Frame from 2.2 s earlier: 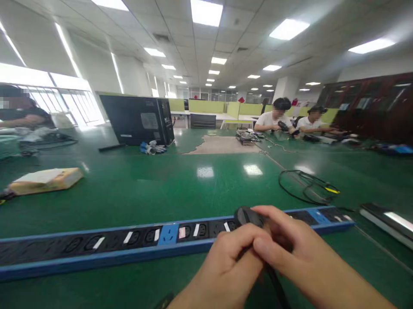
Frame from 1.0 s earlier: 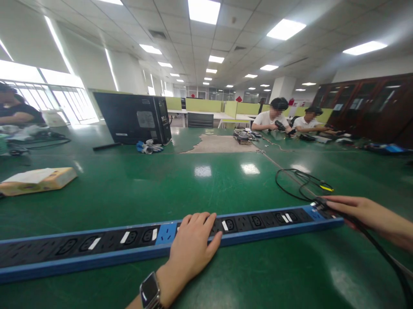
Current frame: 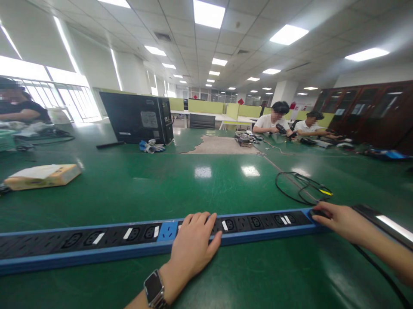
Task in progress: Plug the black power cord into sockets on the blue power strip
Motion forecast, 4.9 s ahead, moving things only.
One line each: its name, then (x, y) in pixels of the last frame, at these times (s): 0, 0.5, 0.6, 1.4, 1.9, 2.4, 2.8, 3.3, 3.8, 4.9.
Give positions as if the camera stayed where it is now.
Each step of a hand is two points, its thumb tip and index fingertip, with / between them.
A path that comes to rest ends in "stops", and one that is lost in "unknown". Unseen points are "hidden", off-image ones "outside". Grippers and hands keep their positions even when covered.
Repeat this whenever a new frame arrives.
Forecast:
black power cord with plug: (318, 214) (310, 214) (310, 215) (307, 215) (279, 217) (273, 219) (272, 219) (224, 219) (220, 222) (217, 228)
left hand: (219, 232)/(218, 216) (219, 232)/(218, 216) (220, 232)/(218, 216) (220, 232)/(218, 217) (220, 232)/(218, 217) (220, 233)/(218, 217) (220, 232)/(218, 217) (229, 229)/(237, 247) (272, 308)/(267, 288) (213, 227)/(225, 238)
right hand: (314, 216)/(313, 215) (307, 212)/(307, 213) (306, 211)/(307, 213) (303, 215)/(304, 215) (280, 212)/(281, 214) (270, 215)/(273, 218) (272, 214)/(275, 217) (228, 219)/(236, 222) (223, 219)/(219, 219) (220, 214)/(223, 227)

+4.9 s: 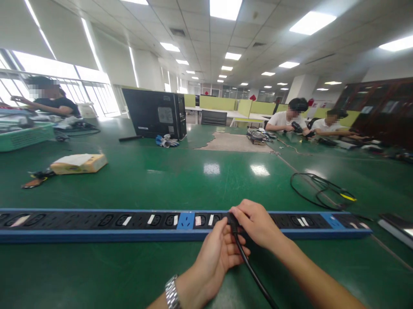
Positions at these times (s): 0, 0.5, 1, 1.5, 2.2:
black power cord with plug: (232, 221) (230, 218) (174, 184) (182, 218) (185, 221)
left hand: (229, 220)/(241, 231) (235, 219)/(239, 228) (178, 189)/(184, 202) (181, 212)/(180, 233) (188, 219)/(187, 240)
right hand: (236, 208)/(238, 220) (243, 213)/(242, 216) stops

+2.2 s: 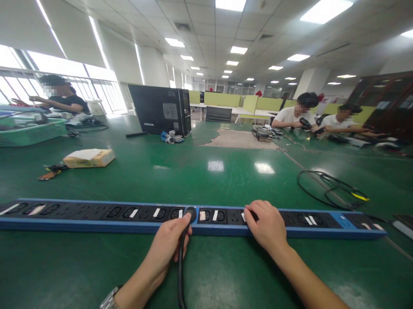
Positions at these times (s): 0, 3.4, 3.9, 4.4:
black power cord with plug: (189, 215) hidden hidden (54, 153)

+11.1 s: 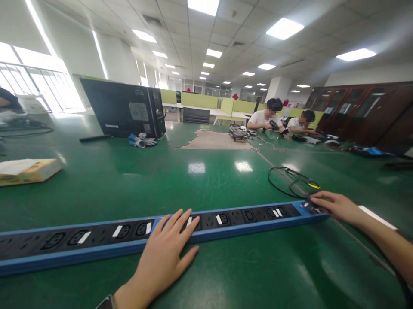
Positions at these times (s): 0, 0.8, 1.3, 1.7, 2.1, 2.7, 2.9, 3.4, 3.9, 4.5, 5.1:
black power cord with plug: (312, 200) (306, 204) (296, 203) (295, 205) (295, 206) (298, 201) (290, 192) (264, 212) (263, 211) (264, 213) (261, 191)
right hand: (312, 197)/(312, 200) (305, 202)/(307, 204) (293, 200)/(297, 205) (291, 201)/(296, 204) (290, 201)/(296, 205) (297, 195)/(301, 200) (285, 189)/(290, 197) (259, 203)/(267, 210) (261, 208)/(266, 210) (260, 208)/(267, 211) (255, 189)/(258, 191)

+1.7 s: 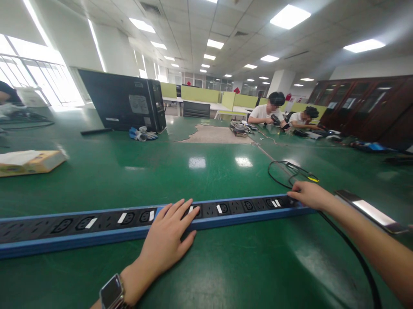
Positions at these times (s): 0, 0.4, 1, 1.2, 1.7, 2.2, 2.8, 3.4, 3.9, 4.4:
black power cord with plug: (292, 198) (292, 199) (296, 194) (288, 185) (263, 205) (261, 204) (262, 205) (260, 183) (214, 210) (213, 209)
right hand: (288, 194)/(293, 197) (288, 194)/(294, 198) (294, 189)/(299, 193) (283, 182)/(288, 190) (258, 195)/(265, 202) (259, 200)/(264, 203) (258, 200)/(265, 204) (254, 181)/(257, 183) (211, 200)/(211, 206) (210, 200)/(211, 205)

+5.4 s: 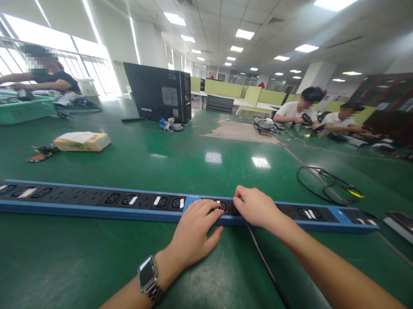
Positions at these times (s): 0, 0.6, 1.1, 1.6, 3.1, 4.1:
black power cord with plug: (238, 206) (238, 208) (238, 207) (257, 175) (182, 178) (139, 199)
left hand: (221, 227)/(227, 214) (241, 237)/(244, 233) (250, 209)/(255, 218) (273, 187)/(278, 197) (191, 181)/(194, 202) (140, 196)/(130, 220)
right hand: (237, 197)/(238, 202) (253, 205)/(250, 201) (251, 207)/(246, 199) (252, 208)/(247, 204) (251, 207)/(245, 199) (251, 207)/(246, 199)

